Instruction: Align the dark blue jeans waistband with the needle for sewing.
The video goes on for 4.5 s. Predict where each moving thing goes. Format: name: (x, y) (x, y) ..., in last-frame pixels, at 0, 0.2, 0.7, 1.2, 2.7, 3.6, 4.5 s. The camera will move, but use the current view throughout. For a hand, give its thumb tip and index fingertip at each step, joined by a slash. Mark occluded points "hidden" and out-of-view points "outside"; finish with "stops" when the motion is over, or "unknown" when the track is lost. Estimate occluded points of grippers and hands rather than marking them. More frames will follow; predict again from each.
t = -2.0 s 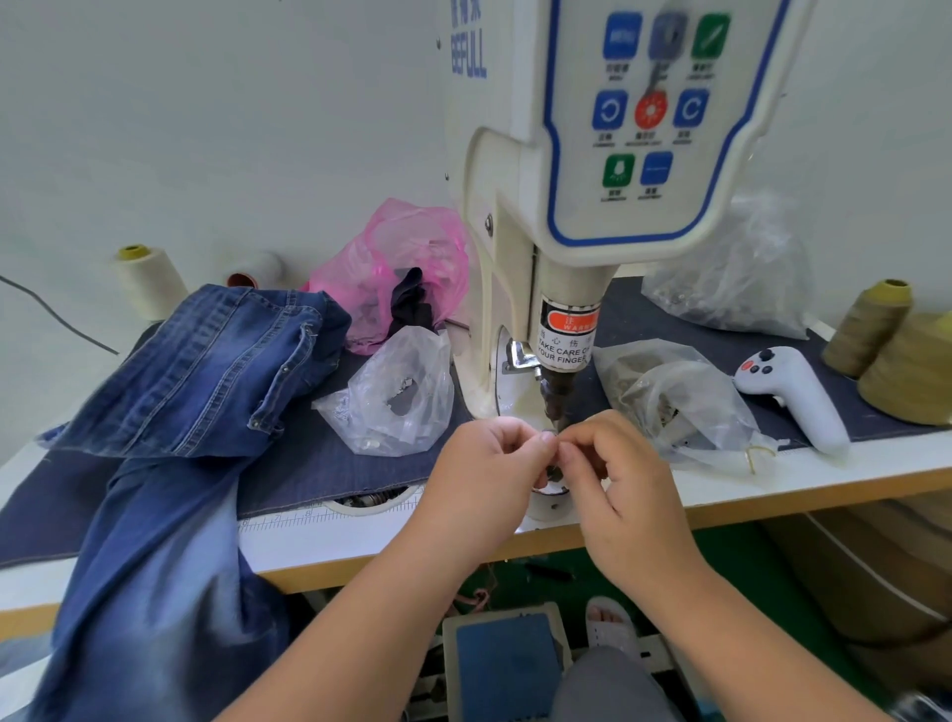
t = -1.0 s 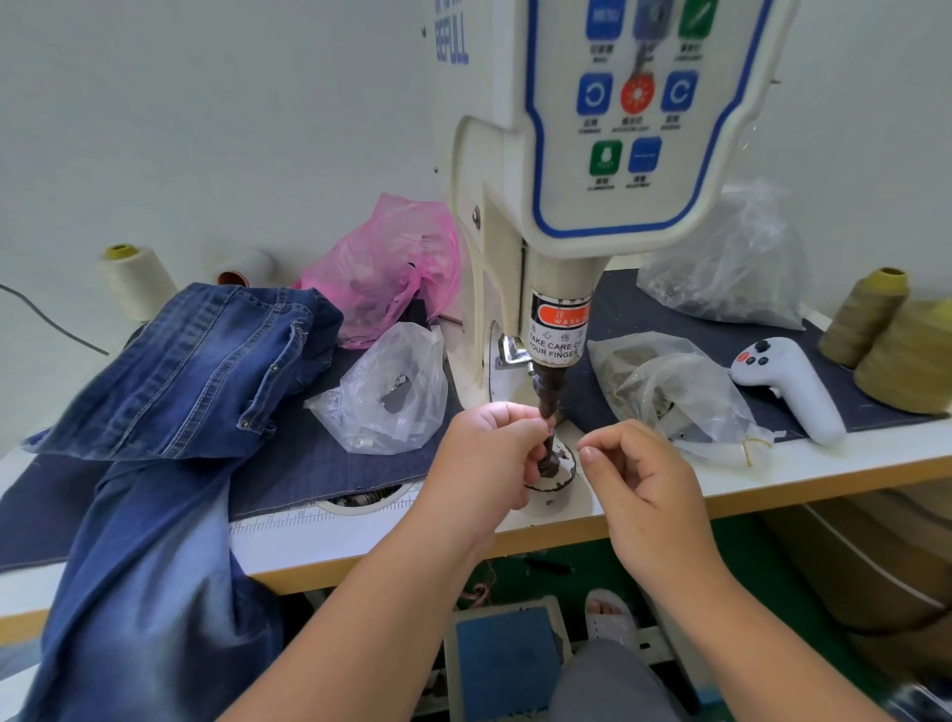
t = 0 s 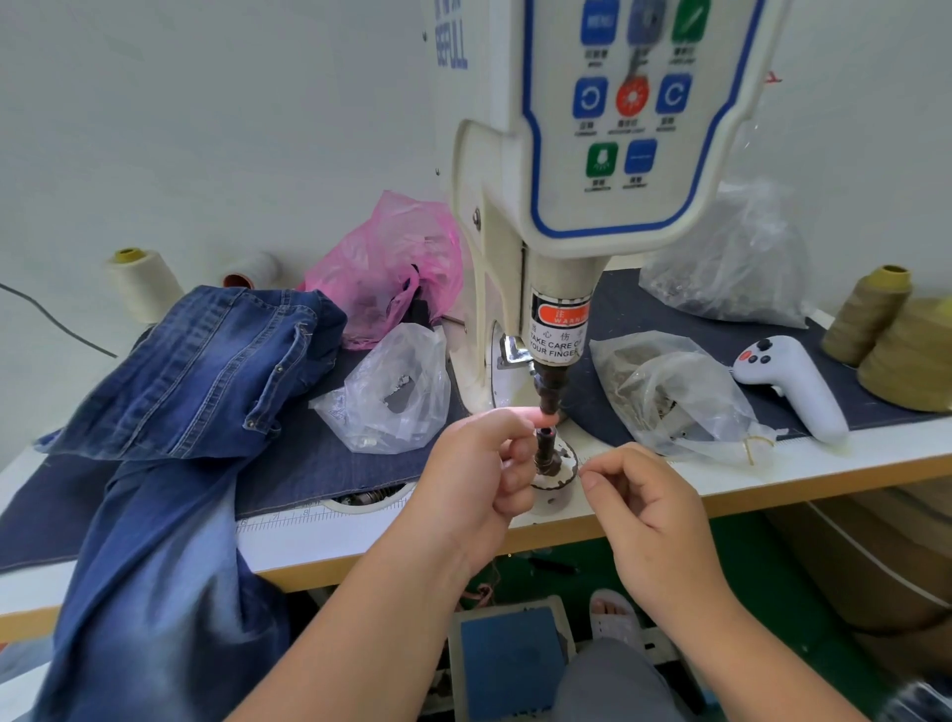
dark blue jeans: (184, 454) (184, 454) (184, 454) (184, 454) (336, 507) (487, 595) (461, 576)
left hand: (533, 436)/(556, 419) (518, 445)/(549, 422) (532, 450)/(557, 419) (425, 382)/(439, 395) (296, 414)/(333, 431) (417, 526)/(464, 499) (501, 447)/(451, 454)
right hand: (580, 475)/(572, 489) (583, 478)/(573, 488) (572, 476)/(563, 488) (543, 487)/(530, 500) (339, 493)/(422, 314) (634, 488)/(657, 487) (589, 560)/(552, 509)

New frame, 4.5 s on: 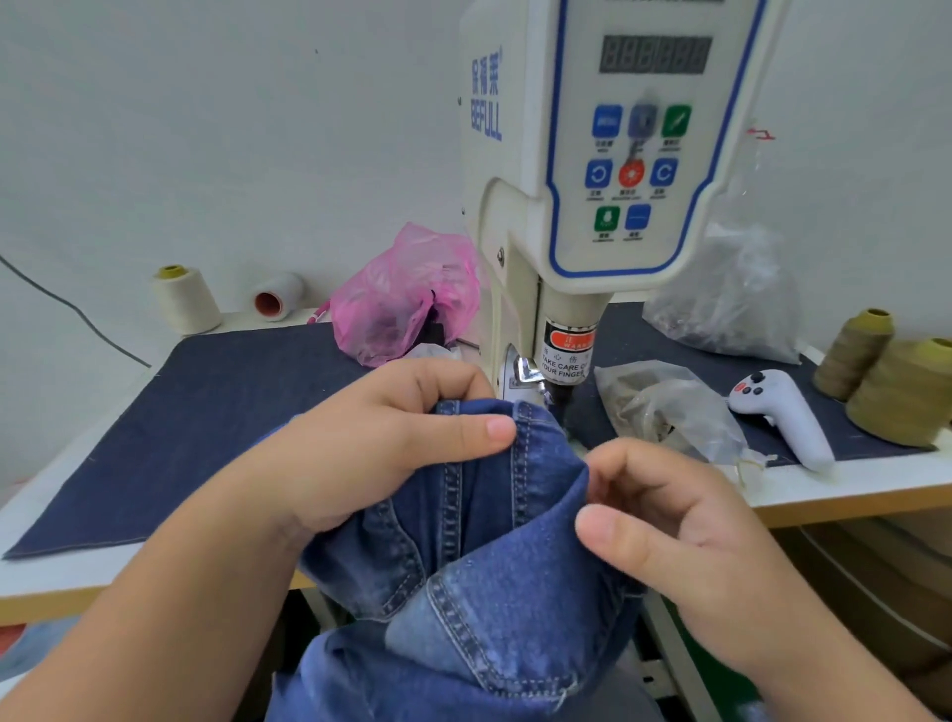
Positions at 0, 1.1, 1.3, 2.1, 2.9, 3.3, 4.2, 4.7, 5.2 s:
dark blue jeans: (476, 566) (470, 584) (481, 618) (496, 625) (501, 627) (511, 610) (514, 561) (523, 555) (514, 557)
left hand: (519, 444)/(476, 451) (492, 507)/(520, 458) (502, 551)/(518, 538) (514, 528)/(522, 535) (584, 588)/(581, 531) (562, 533)/(572, 523) (536, 449)/(547, 468) (557, 409)/(534, 445) (537, 458)/(531, 458)
right hand: (589, 533)/(559, 503) (619, 585)/(627, 573) (640, 590)/(662, 572) (598, 644)/(553, 564) (602, 601)/(579, 532) (623, 571)/(585, 503) (579, 493)/(553, 440) (580, 448)/(571, 425) (592, 449)/(593, 430)

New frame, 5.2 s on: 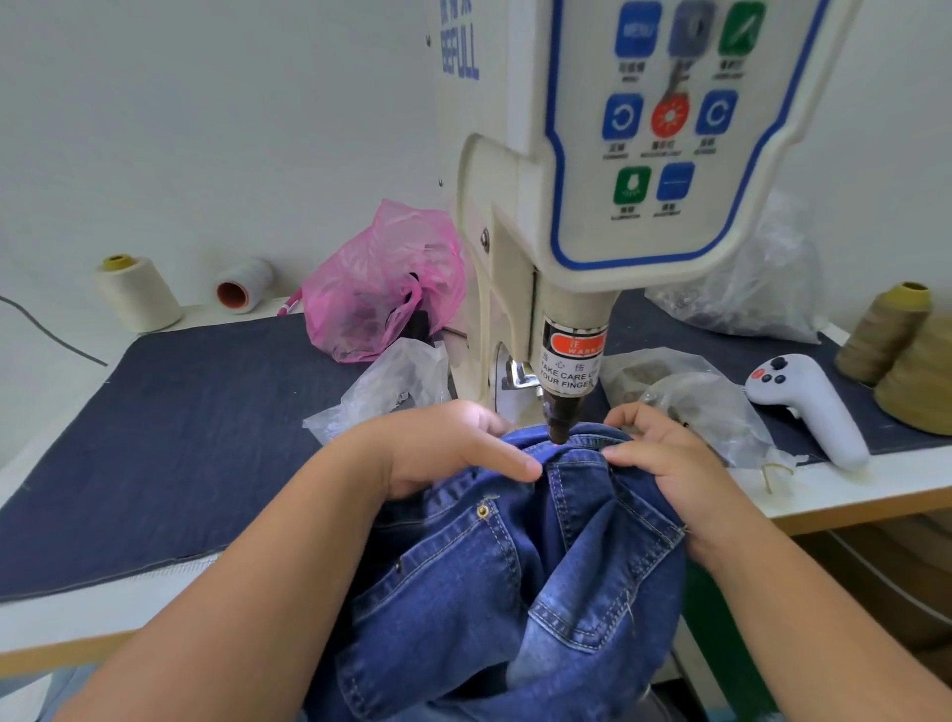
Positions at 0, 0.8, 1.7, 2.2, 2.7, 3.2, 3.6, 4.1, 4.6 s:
dark blue jeans: (513, 581) (522, 579) stops
left hand: (536, 475)/(530, 471) (532, 469)/(542, 461) (531, 457)/(523, 453) (531, 460)/(527, 450) (532, 459)/(529, 453) (530, 458)/(529, 453) (529, 462)/(527, 453) (527, 462)/(525, 455) (526, 465)/(519, 461)
right hand: (597, 455)/(599, 435) (599, 465)/(585, 419) (592, 454)/(586, 427) stops

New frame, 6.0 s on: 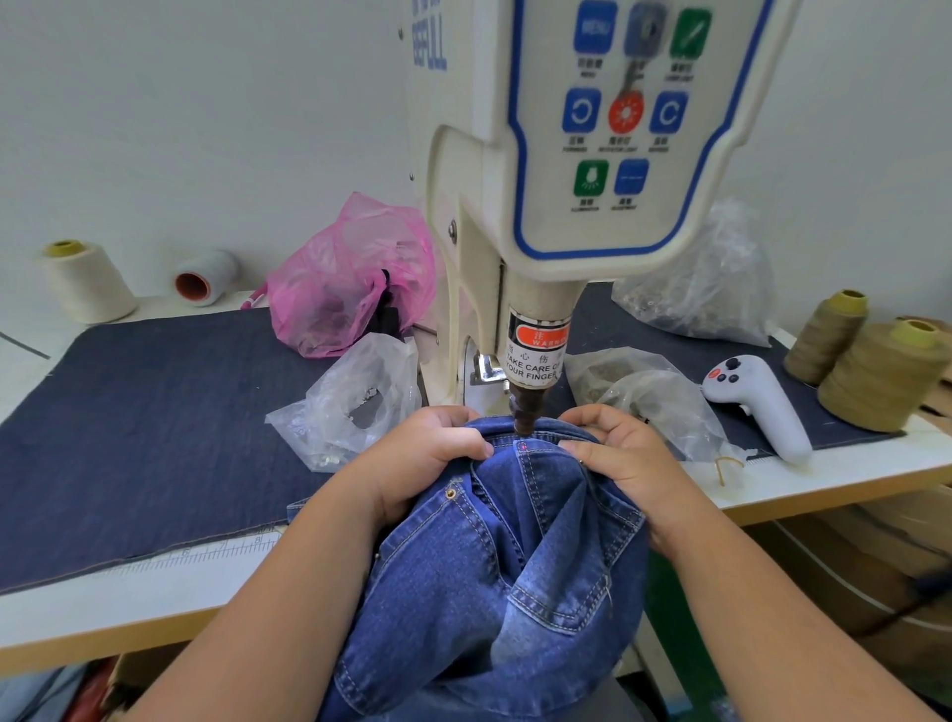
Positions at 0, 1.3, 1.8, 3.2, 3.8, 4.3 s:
dark blue jeans: (491, 569) (495, 572) (495, 572) (493, 572) (491, 573) (469, 624)
left hand: (490, 460)/(493, 453) (498, 462)/(511, 451) (493, 459)/(502, 450) (496, 461)/(500, 450) (501, 457)/(511, 454) (478, 531)/(519, 487)
right hand: (556, 448)/(554, 425) (568, 460)/(562, 431) (560, 452)/(556, 430) (560, 454)/(553, 428) (566, 456)/(558, 427) (541, 525)/(548, 473)

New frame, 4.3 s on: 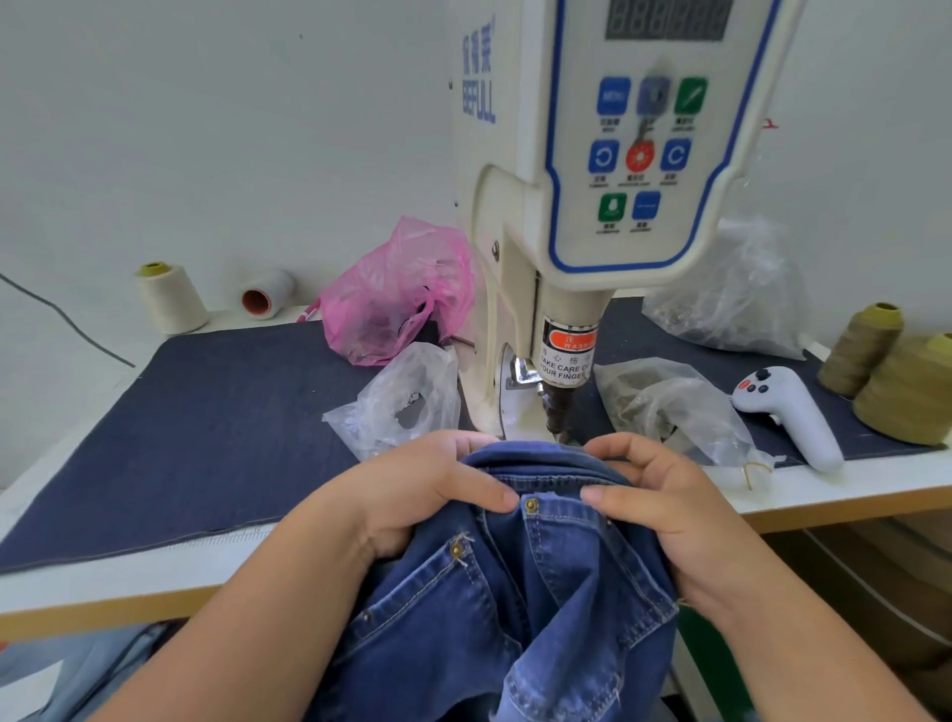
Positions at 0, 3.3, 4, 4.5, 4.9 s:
dark blue jeans: (506, 595) (227, 458) (244, 442) stops
left hand: (515, 513)/(552, 478) (265, 364)/(219, 334) (407, 417)/(415, 416) (412, 419)/(418, 430) (406, 409)/(408, 414)
right hand: (571, 511)/(578, 464) (650, 471)/(638, 460) (669, 443)/(660, 443) (670, 437)/(664, 434) (664, 435)/(663, 439)

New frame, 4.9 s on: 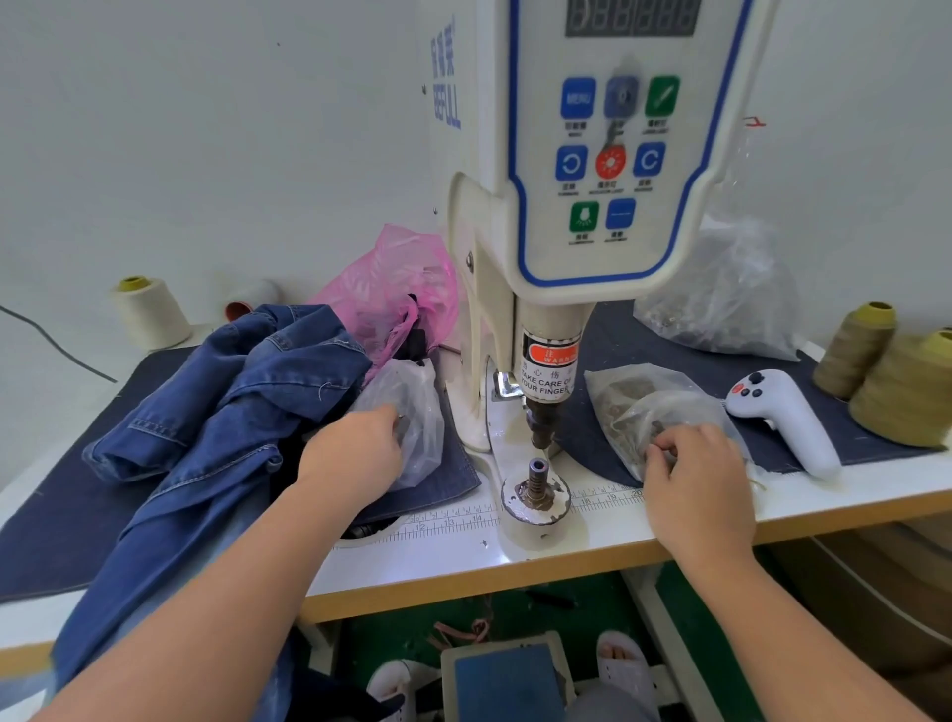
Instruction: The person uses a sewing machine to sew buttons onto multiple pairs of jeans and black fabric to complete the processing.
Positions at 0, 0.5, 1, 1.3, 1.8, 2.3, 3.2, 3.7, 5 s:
left hand: (390, 423)/(393, 428) (371, 422)/(382, 420) (394, 402)/(388, 413) (427, 412)/(425, 429) (479, 452)/(465, 442) (489, 446)/(498, 453) (472, 433)/(482, 447) (480, 443)/(491, 451) (477, 453)/(487, 460)
right hand: (657, 444)/(655, 448) (655, 447)/(655, 452) (655, 445)/(655, 448) (654, 429)/(646, 421) (554, 460)/(550, 450) (539, 459)/(540, 454) (637, 445)/(611, 433) (663, 444)/(654, 444) (670, 428)/(665, 447)

